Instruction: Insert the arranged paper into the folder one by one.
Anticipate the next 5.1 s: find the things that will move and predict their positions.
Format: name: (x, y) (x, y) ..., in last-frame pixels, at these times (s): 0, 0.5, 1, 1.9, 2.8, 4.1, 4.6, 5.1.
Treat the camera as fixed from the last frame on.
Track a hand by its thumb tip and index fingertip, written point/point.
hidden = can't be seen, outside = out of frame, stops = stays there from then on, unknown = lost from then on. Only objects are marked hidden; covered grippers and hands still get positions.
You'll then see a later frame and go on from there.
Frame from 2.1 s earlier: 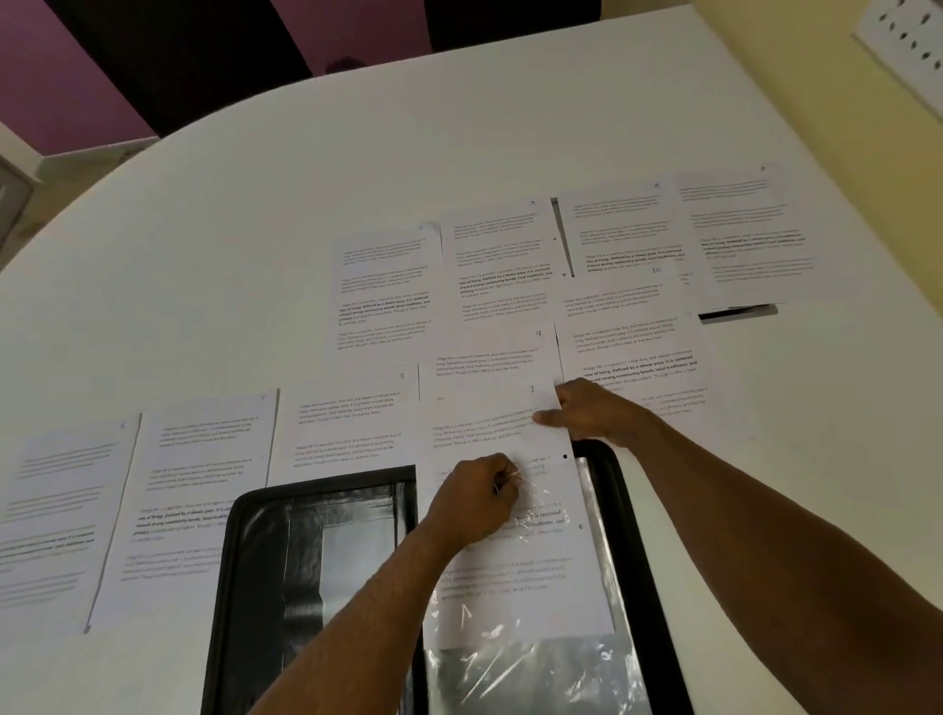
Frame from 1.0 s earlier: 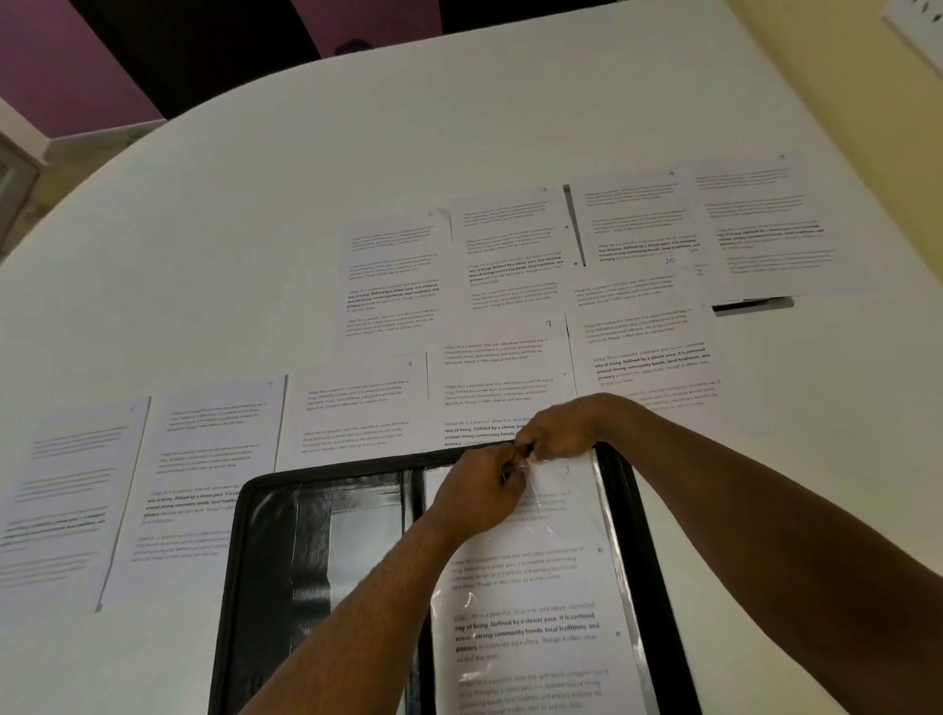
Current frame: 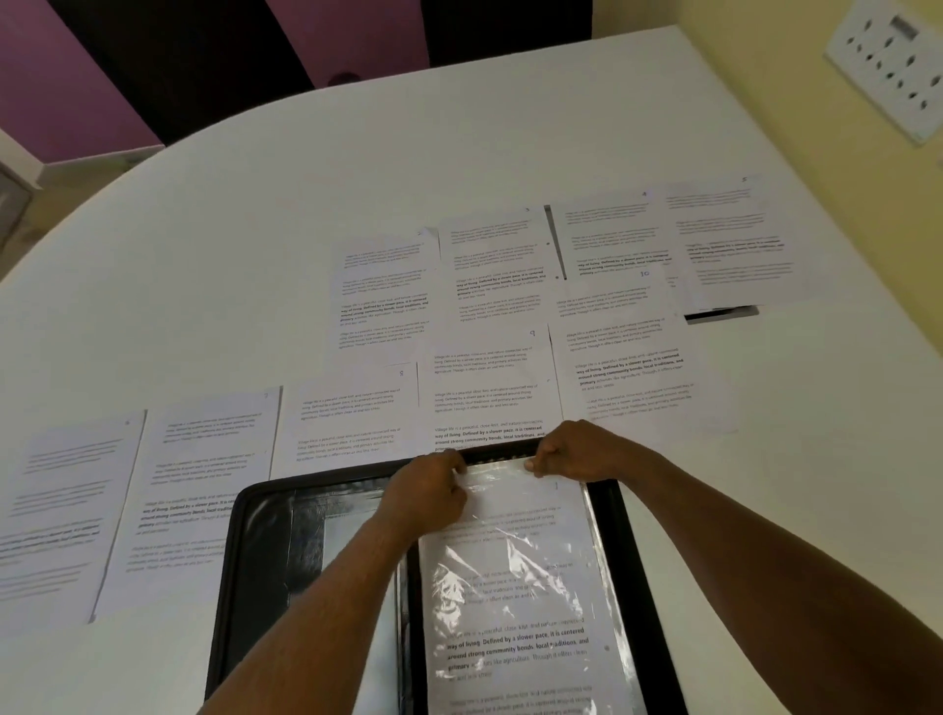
printed paper sheet numbered 1: (523, 612) (526, 621) (500, 612) (348, 620) (354, 605) stops
printed paper sheet numbered 2: (383, 298) (383, 298) (383, 298) (383, 298) (383, 298) (378, 289) (343, 281) (384, 467)
black zip folder with clear plastic sleeves: (417, 604) (417, 612) (426, 615) (457, 604) (444, 591) stops
left hand: (459, 486)/(464, 466) (459, 526)/(445, 467) (528, 637)/(499, 570) (228, 670)/(242, 662) (315, 431)/(292, 414) (364, 300)/(351, 308) (299, 296)/(300, 278) (309, 499)/(313, 469)
right hand: (526, 464)/(546, 480) (548, 494)/(570, 438) (531, 590)/(516, 581) (284, 704)/(304, 632) (371, 448)/(395, 410) (385, 341)/(422, 298) (382, 304)/(414, 307) (427, 442)/(432, 437)

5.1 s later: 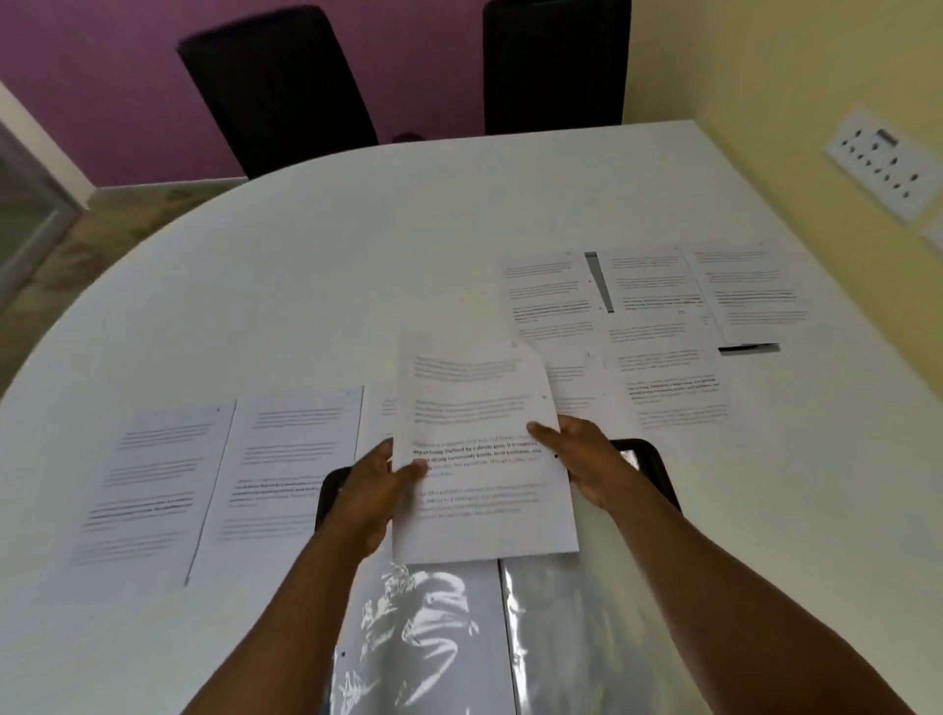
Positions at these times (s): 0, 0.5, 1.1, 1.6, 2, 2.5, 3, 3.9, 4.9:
printed paper sheet numbered 2: (479, 450) (580, 571) (720, 455) (734, 390) (709, 383) (674, 337) (617, 316) (563, 374) (557, 381)
black zip folder with clear plastic sleeves: (508, 612) (508, 612) (508, 612) (508, 612) (479, 613) (482, 610) (483, 611) (482, 622) (482, 622)
left hand: (425, 466)/(425, 443) (508, 579)/(509, 569) (552, 540)/(540, 509) (536, 492)/(536, 461) (563, 476)/(561, 470) (553, 459)/(556, 465) (580, 476)/(578, 477) (541, 479)/(541, 474) (531, 465)/(540, 454)
right hand: (525, 425)/(523, 425) (637, 559)/(636, 555) (771, 476)/(769, 468) (773, 419)/(773, 417) (749, 408)/(749, 405) (703, 368)/(702, 365) (630, 361)/(636, 353) (600, 389)/(599, 380) (595, 395)/(592, 386)

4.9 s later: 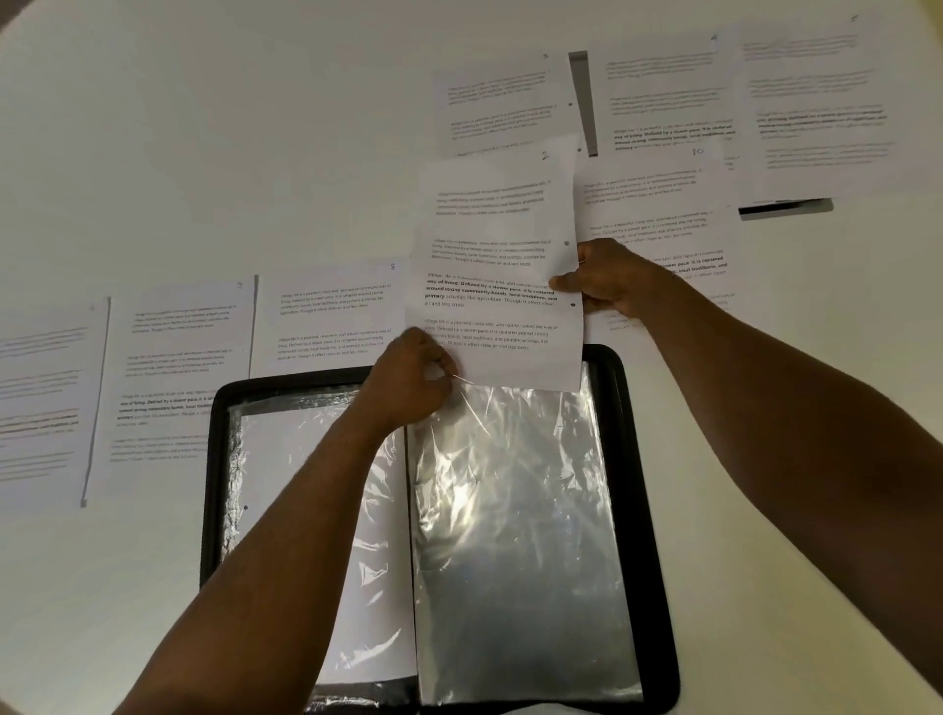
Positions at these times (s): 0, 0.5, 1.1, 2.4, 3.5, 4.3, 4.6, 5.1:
printed paper sheet numbered 2: (495, 268) (497, 269) (497, 278) (494, 338) (505, 468) (517, 537) (520, 543) (478, 599)
black zip folder with clear plastic sleeves: (414, 528) (415, 531) (416, 532) (412, 532) (413, 530) (414, 533) (415, 523) (416, 495)
left hand: (449, 384)/(457, 374) (449, 378)/(445, 337) (431, 382)/(444, 380) (468, 385)/(472, 385) (468, 385)/(474, 385) (469, 381)/(469, 386) (478, 395)/(471, 355) (549, 493)/(503, 427)
right hand: (546, 287)/(548, 271) (548, 284)/(544, 270) (541, 288)/(541, 272) (533, 297)/(535, 303) (505, 337)/(503, 335) (504, 363)/(522, 387) (553, 378)/(547, 349) (523, 440)/(509, 453)

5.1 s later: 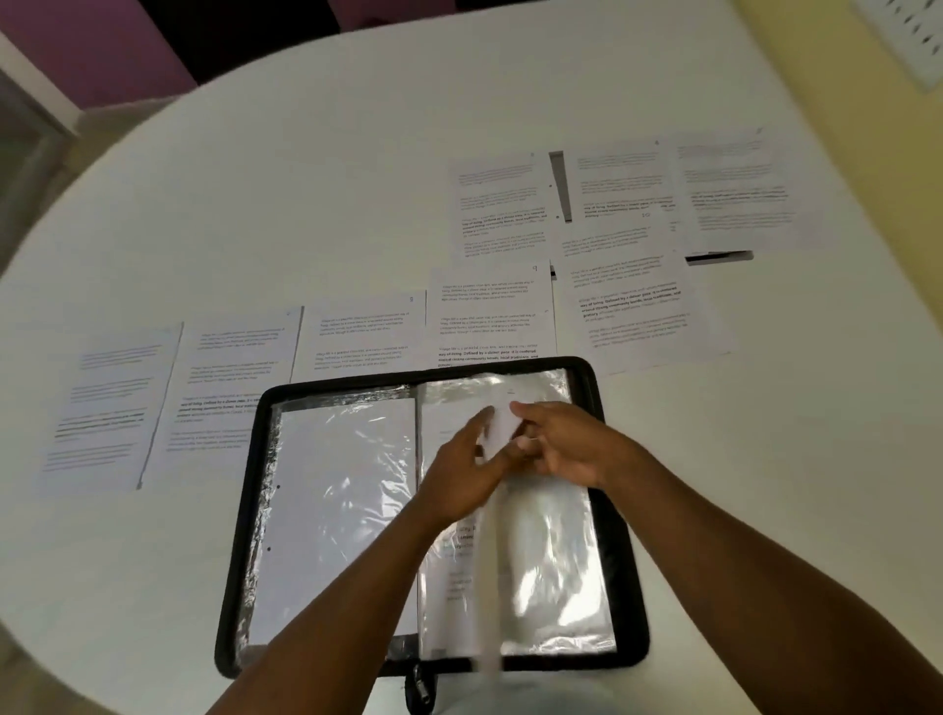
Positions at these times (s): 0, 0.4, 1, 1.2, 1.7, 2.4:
printed paper sheet numbered 2: (471, 531) (382, 543) (342, 526) (329, 510) (329, 510) hidden
black zip folder with clear plastic sleeves: (420, 516) (448, 499) (428, 498) (433, 513) stops
left hand: (526, 438)/(495, 405) (338, 475)/(360, 461) (283, 485)/(247, 460) (354, 483)/(316, 456) (411, 391)/(389, 370) (495, 215)/(453, 214)
right hand: (508, 406)/(498, 422) (408, 425)/(398, 444) (517, 485)/(534, 430) (528, 485)/(538, 437) (536, 381)/(550, 362) (527, 204)/(555, 185)

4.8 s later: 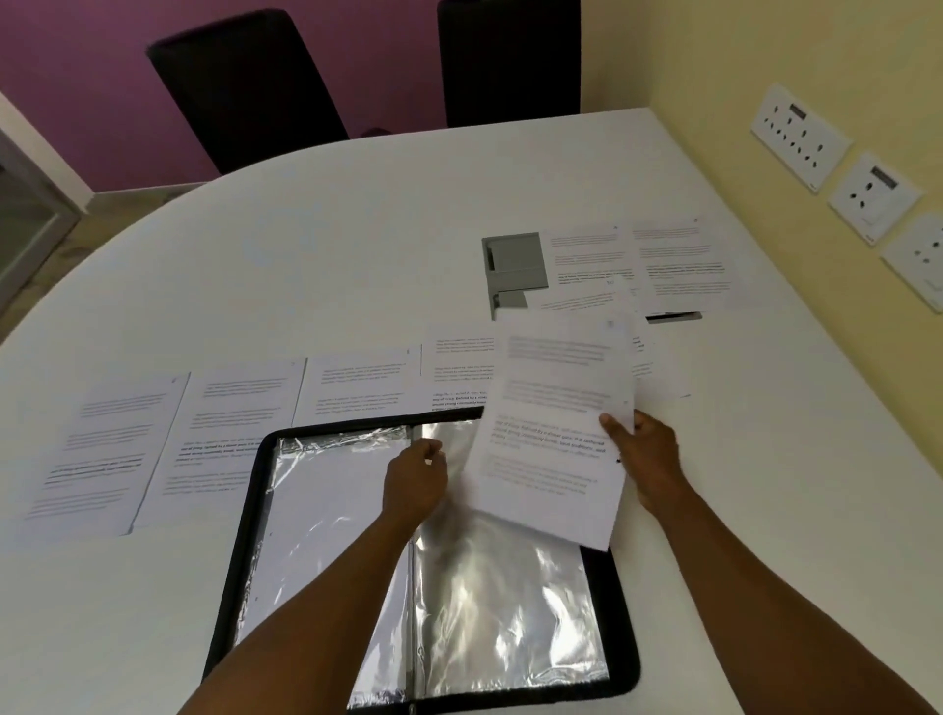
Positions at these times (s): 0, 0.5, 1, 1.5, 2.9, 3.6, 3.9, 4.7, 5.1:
printed paper sheet numbered 3: (550, 422) (618, 333) (598, 318) (593, 311) (529, 242) (475, 310) (488, 316) (478, 340) (488, 344)
left hand: (438, 452)/(440, 446) (476, 459)/(473, 439) (486, 442)/(486, 437) (491, 445)/(486, 430) (484, 419)/(491, 408) (488, 418)/(492, 418) (492, 420)/(494, 420) (468, 427)/(471, 427) (453, 432)/(459, 432)
right hand: (602, 415)/(605, 406) (664, 347)/(665, 341) (637, 336)/(637, 329) (628, 331)/(628, 325) (553, 281)/(553, 277) (512, 329)/(513, 327) (521, 332)/(519, 328) (511, 343)/(510, 342) (523, 342)/(524, 341)

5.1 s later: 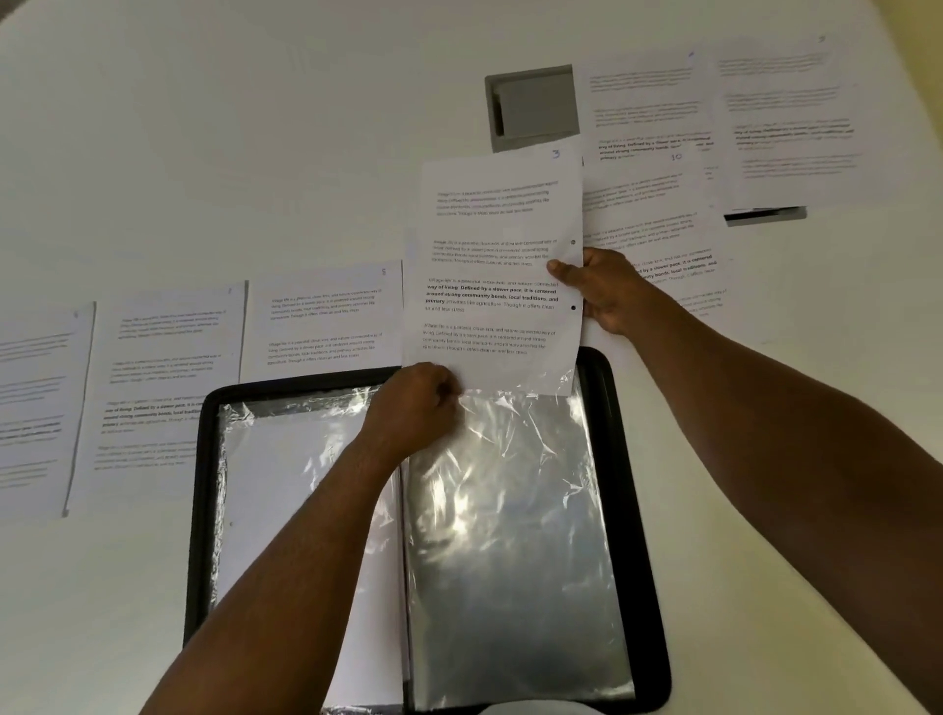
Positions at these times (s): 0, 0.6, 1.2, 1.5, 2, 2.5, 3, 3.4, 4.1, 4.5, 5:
printed paper sheet numbered 3: (497, 273) (487, 273) (471, 284) (479, 336) (486, 377) (495, 458) (503, 527) (504, 529) (461, 573) (365, 590) (311, 564)
black zip folder with clear plastic sleeves: (407, 531) (406, 530) (406, 530) (405, 533) (404, 535) (404, 540) (402, 541) (402, 544) (398, 607) (405, 621) (403, 565)
left hand: (449, 397)/(458, 395) (439, 389)/(445, 364) (421, 379)/(433, 358) (418, 380)/(434, 370) (444, 387)/(447, 390) (440, 390)/(444, 390) (440, 390)/(445, 387) (435, 393)/(444, 390) (502, 511)/(476, 440) (298, 527)/(325, 495) (234, 528)/(185, 497)
right hand: (547, 265)/(547, 260) (534, 271)/(535, 260) (521, 276)/(516, 265) (532, 328)/(518, 314) (523, 307)/(522, 299) (520, 349)/(517, 341) (521, 381)/(511, 390) (515, 336)/(519, 342) (495, 433)/(469, 442) (347, 467)/(319, 490) (356, 597)/(356, 523)

